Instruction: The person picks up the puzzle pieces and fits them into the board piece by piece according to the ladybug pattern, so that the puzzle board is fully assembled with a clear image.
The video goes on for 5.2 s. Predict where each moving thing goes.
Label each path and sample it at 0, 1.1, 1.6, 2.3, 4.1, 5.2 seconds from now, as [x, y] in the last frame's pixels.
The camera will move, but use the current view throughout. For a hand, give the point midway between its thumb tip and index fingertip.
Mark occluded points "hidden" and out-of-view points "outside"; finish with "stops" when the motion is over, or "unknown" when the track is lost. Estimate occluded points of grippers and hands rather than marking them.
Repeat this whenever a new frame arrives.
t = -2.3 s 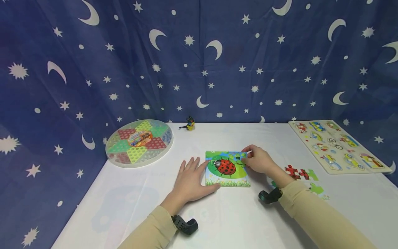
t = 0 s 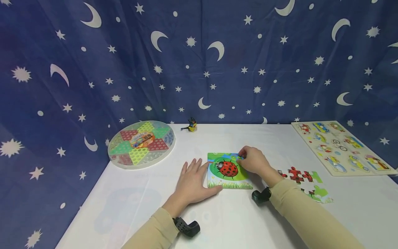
green puzzle piece with ladybug head: hidden [276, 174] [277, 174] [272, 169] [251, 169] [240, 169]
right hand: [238, 158] [273, 170] [278, 176] [274, 171] [251, 168] [242, 169]

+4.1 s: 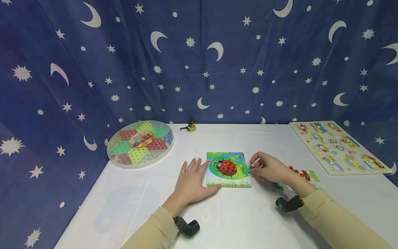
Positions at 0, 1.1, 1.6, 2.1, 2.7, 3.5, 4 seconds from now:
green puzzle piece with ladybug head: [250, 168] [239, 168] [233, 169] [227, 170] [221, 167] [217, 167] [216, 167]
right hand: [250, 167] [241, 168] [235, 168] [229, 168] [224, 167] [217, 167] [218, 168]

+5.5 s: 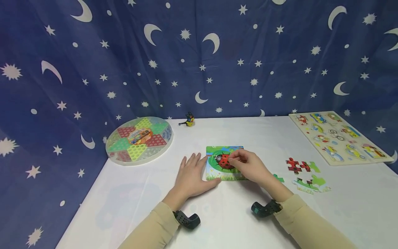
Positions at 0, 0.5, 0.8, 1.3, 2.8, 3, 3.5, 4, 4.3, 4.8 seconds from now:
red black-spotted puzzle piece: [294, 165] [293, 165] [293, 164] [293, 164] [272, 160] [268, 161] [260, 162] [253, 165] [248, 165] [243, 164]
right hand: [229, 160] [256, 161] [269, 158] [287, 162] [271, 160] [267, 160] [260, 162] [252, 164] [248, 163] [241, 164]

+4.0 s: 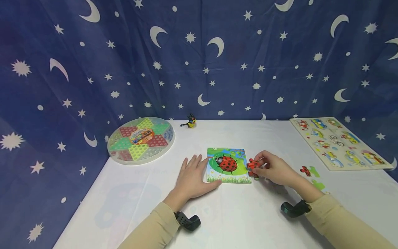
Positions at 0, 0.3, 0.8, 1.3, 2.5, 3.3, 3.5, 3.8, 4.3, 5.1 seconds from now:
red black-spotted puzzle piece: [254, 167] [249, 167] [244, 167] [240, 166] [232, 165] [228, 164] stops
right hand: [253, 166] [249, 166] [242, 166] [239, 165] [232, 165] [228, 163] [228, 163] [226, 164] [226, 164] [255, 167]

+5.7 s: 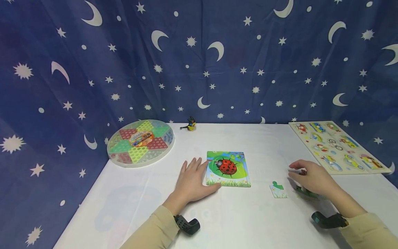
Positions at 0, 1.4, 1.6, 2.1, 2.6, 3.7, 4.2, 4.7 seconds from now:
red and light green puzzle piece: hidden [305, 171] [302, 170] [289, 164] [268, 162] [244, 165] [242, 165] [240, 166]
right hand: [288, 171] [306, 174] [304, 172] [285, 162] [265, 160] [245, 165] [243, 164] [241, 165]

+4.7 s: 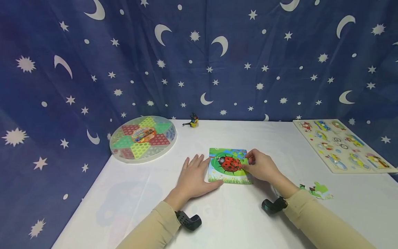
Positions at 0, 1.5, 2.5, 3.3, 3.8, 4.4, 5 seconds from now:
right hand: [244, 162] [238, 164] [240, 161] [260, 171] [271, 181] [277, 190] [276, 187]

